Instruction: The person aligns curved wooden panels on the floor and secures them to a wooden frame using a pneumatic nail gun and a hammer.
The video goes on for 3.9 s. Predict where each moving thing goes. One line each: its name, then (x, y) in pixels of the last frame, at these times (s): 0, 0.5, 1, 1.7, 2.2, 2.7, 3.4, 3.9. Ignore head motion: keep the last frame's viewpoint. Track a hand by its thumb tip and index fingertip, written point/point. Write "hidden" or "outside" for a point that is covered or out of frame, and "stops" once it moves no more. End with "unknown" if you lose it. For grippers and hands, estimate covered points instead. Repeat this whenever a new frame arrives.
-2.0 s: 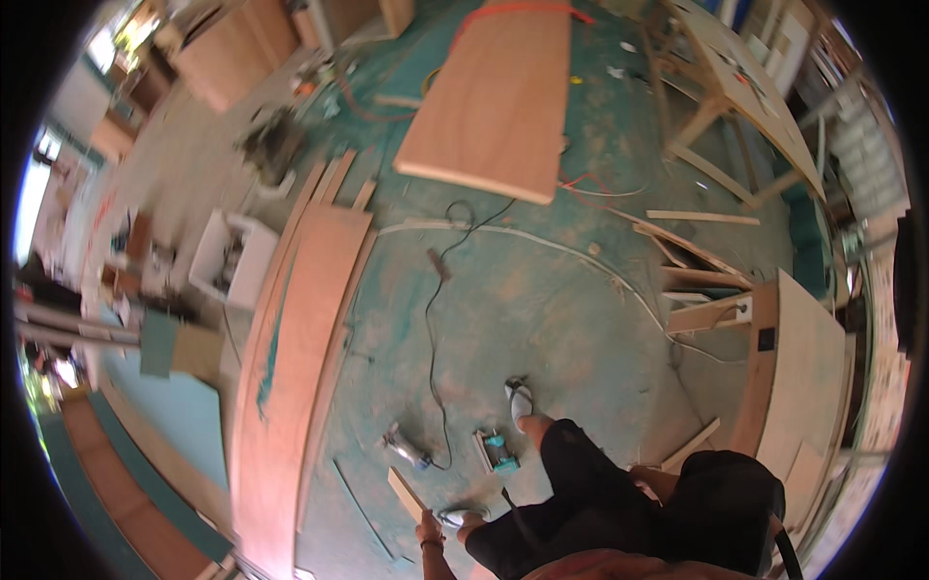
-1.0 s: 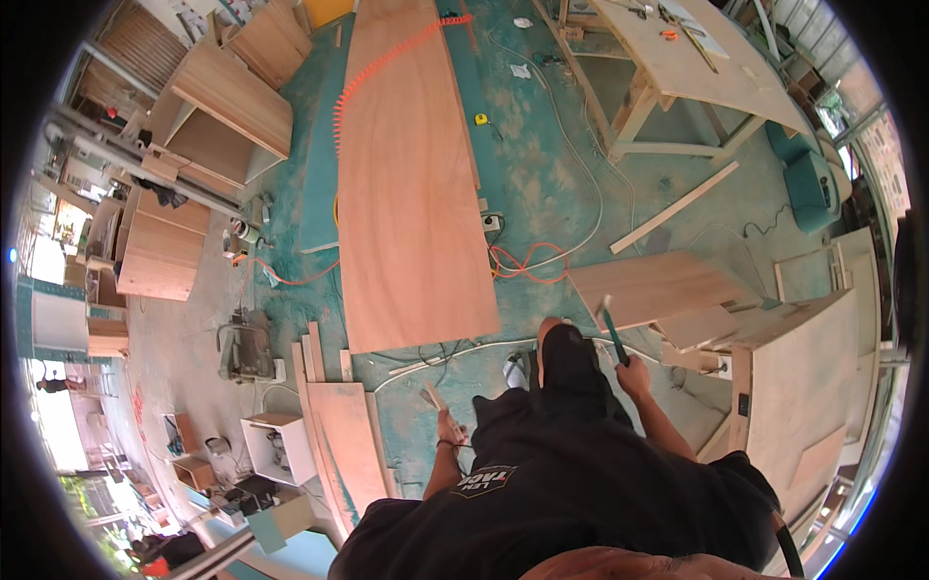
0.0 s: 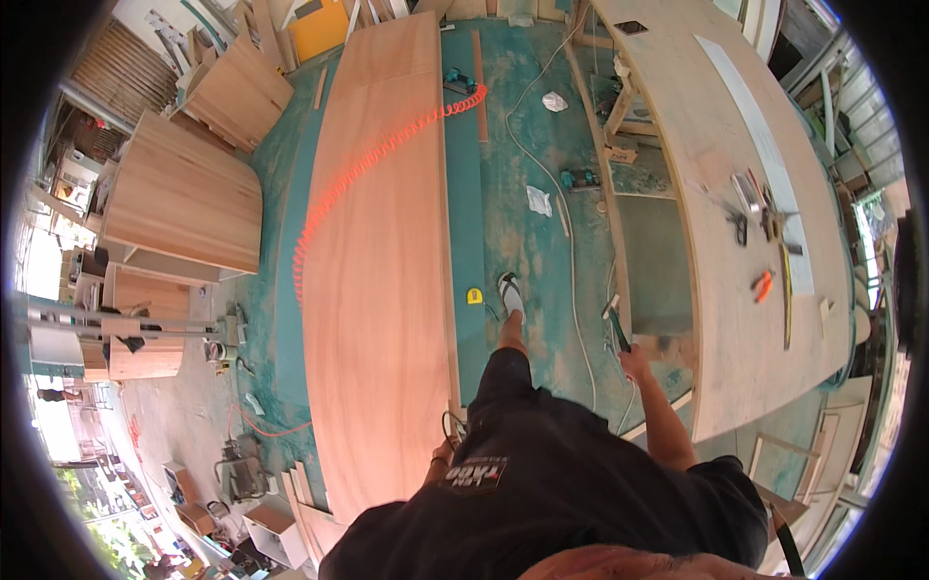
green-handled hammer: (618, 329) (603, 165) (576, 65) (536, 17) outside outside (446, 2) hidden
short pale wood strip: (449, 423) (435, 171) (452, 106) (441, 3) outside outside stops
left hand: (451, 426)/(458, 434) (438, 182)/(431, 188) (456, 108)/(443, 123) (445, 5)/(431, 10) outside outside/(425, 1) stops
right hand: (625, 358)/(627, 362) (603, 270)/(605, 280) (577, 71)/(581, 76) (566, 39)/(565, 36) outside outside outside/(450, 5) outside

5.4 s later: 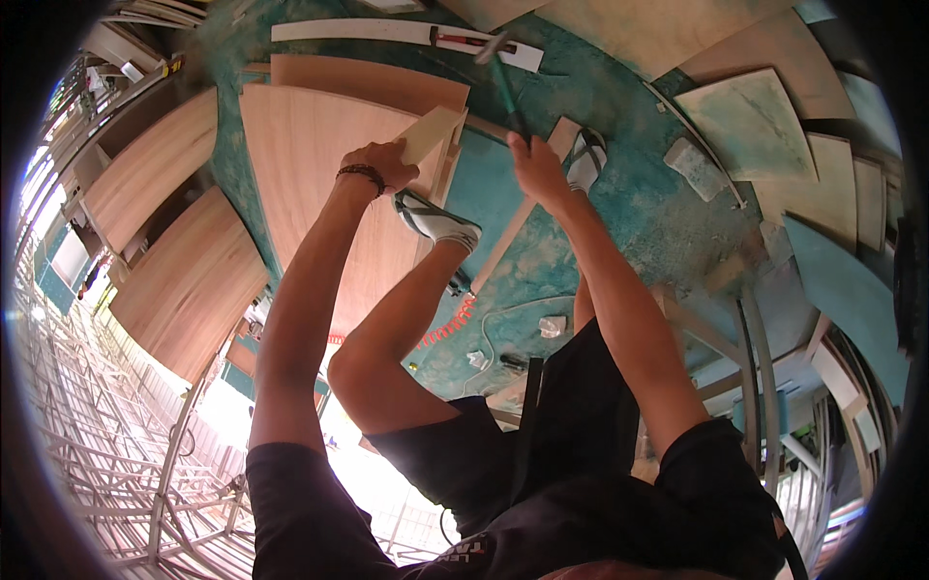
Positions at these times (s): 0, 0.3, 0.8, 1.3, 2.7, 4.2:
green-handled hammer: (505, 91) (572, 146) (647, 157) (644, 141) (398, 260) (468, 109)
short pale wood strip: (424, 136) (530, 174) (643, 212) (668, 187) (456, 310) hidden
left hand: (406, 170)/(399, 151) (522, 228)/(502, 199) (440, 157)/(396, 146) (435, 176)/(403, 171) (388, 267)/(377, 280) (401, 143)/(375, 149)
right hand: (505, 138)/(521, 146) (538, 168)/(543, 178) (638, 197)/(649, 192) (664, 176)/(670, 161) (403, 280)/(401, 259) (484, 142)/(499, 153)

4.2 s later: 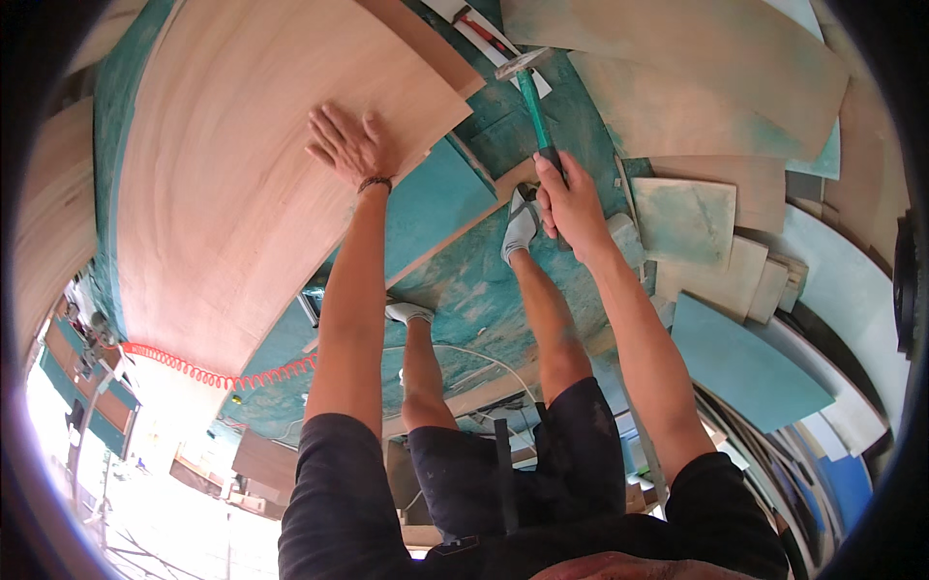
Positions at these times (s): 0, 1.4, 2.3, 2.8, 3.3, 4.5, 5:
green-handled hammer: (536, 113) (583, 61) (507, 67) (502, 67) (511, 113) (515, 127) (514, 125)
short pale wood strip: hidden (543, 169) (416, 56) (421, 63) (397, 75) (398, 80) (393, 82)
left hand: (371, 113)/(325, 108) (464, 141)/(442, 99) (403, 35)/(335, 21) (418, 70)/(408, 51) (362, 90)/(404, 61) (351, 110)/(403, 65) (357, 115)/(400, 68)
right hand: (539, 161)/(539, 181) (542, 80)/(556, 95) (471, 116)/(488, 119) (483, 115)/(494, 126) (526, 132)/(507, 163) (532, 157)/(521, 181) (528, 146)/(518, 182)

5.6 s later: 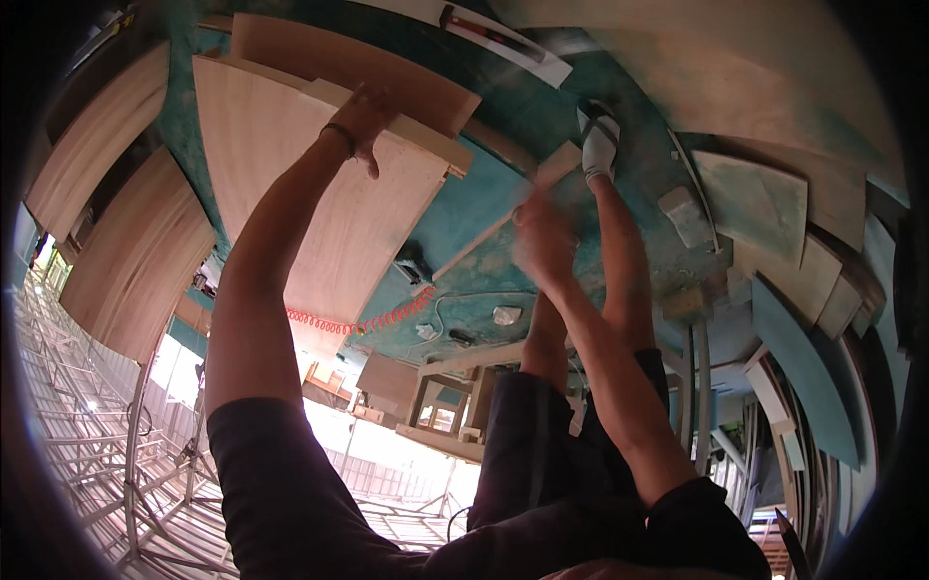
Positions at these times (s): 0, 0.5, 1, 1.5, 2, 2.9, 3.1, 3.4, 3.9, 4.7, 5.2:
green-handled hammer: (539, 159) (590, 147) (521, 151) (847, 167) (540, 151) (658, 172) (687, 189) (685, 211) (624, 186) (504, 286) (504, 286)
short pale wood strip: (395, 125) (413, 123) (404, 129) (403, 130) (402, 126) (620, 167) (665, 180) (653, 203) (653, 203) (653, 203) hidden
left hand: (366, 176)/(399, 110) (420, 149)/(410, 107) (392, 170)/(402, 117) (379, 175)/(397, 123) (385, 169)/(399, 113) (490, 195)/(446, 164) (484, 183)/(441, 154) (473, 189)/(432, 163) (384, 251)/(362, 254) (367, 285)/(354, 286) (340, 291)/(336, 300)
right hand: (627, 157)/(624, 165) (587, 186)/(584, 208) (522, 196)/(523, 226) unknown

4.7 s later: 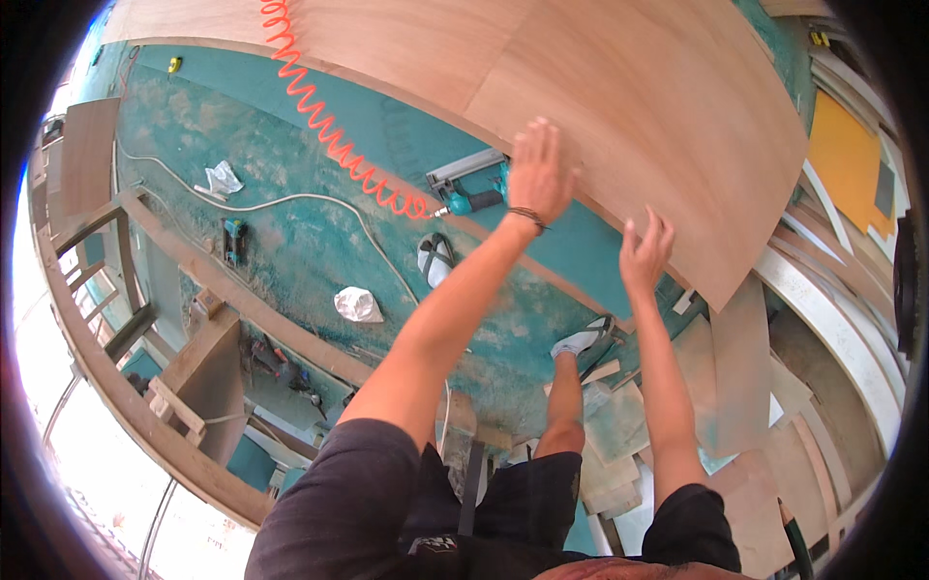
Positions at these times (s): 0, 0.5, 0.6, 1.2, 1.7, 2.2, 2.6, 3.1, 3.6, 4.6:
teal pneumatic nail gun: (475, 187) (475, 187) (475, 187) (475, 187) (475, 187) (475, 187) (475, 187) (475, 187) (475, 187) (498, 186)
left hand: (576, 170)/(552, 126) (521, 79)/(448, 40) (522, 82)/(449, 43) (518, 74)/(451, 34) (551, 155)/(554, 117) (557, 172)/(559, 127) (555, 167)/(562, 114) (551, 163)/(557, 107) (545, 159)/(556, 107) (544, 154)/(557, 108)
right hand: (631, 224)/(650, 209) (552, 108)/(574, 85) (551, 112)/(572, 89) (557, 107)/(585, 86) (746, 275)/(744, 283) (746, 282)/(738, 290) (742, 278)/(739, 284) (742, 283)/(740, 287) (740, 288)/(740, 291) (470, 188)/(484, 195)

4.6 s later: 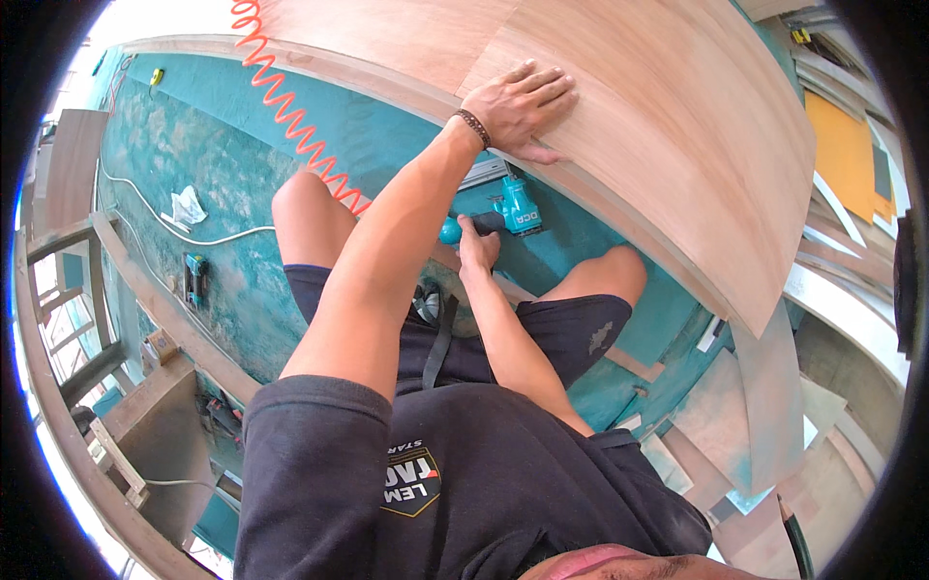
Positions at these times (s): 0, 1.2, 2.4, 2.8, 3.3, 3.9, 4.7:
teal pneumatic nail gun: (498, 212) (585, 306) (568, 138) (525, 109) (500, 90) (508, 82) (498, 75)
orange coiled air hose: (287, 116) (323, 363) (400, 218) (403, 212) (402, 198) (407, 198) (372, 196)
left hand: (562, 154)/(577, 93) (530, 125)/(552, 66) (480, 94)/(505, 45) (479, 92)/(505, 46) (478, 94)/(499, 55) (479, 103)/(498, 57) (452, 94)/(469, 36)
right hand: (464, 217)/(479, 227) (562, 329)/(593, 300) (554, 144)/(560, 148) (516, 114)/(535, 147) (493, 96)/(517, 127) (496, 87)/(509, 101) (489, 78)/(506, 103)

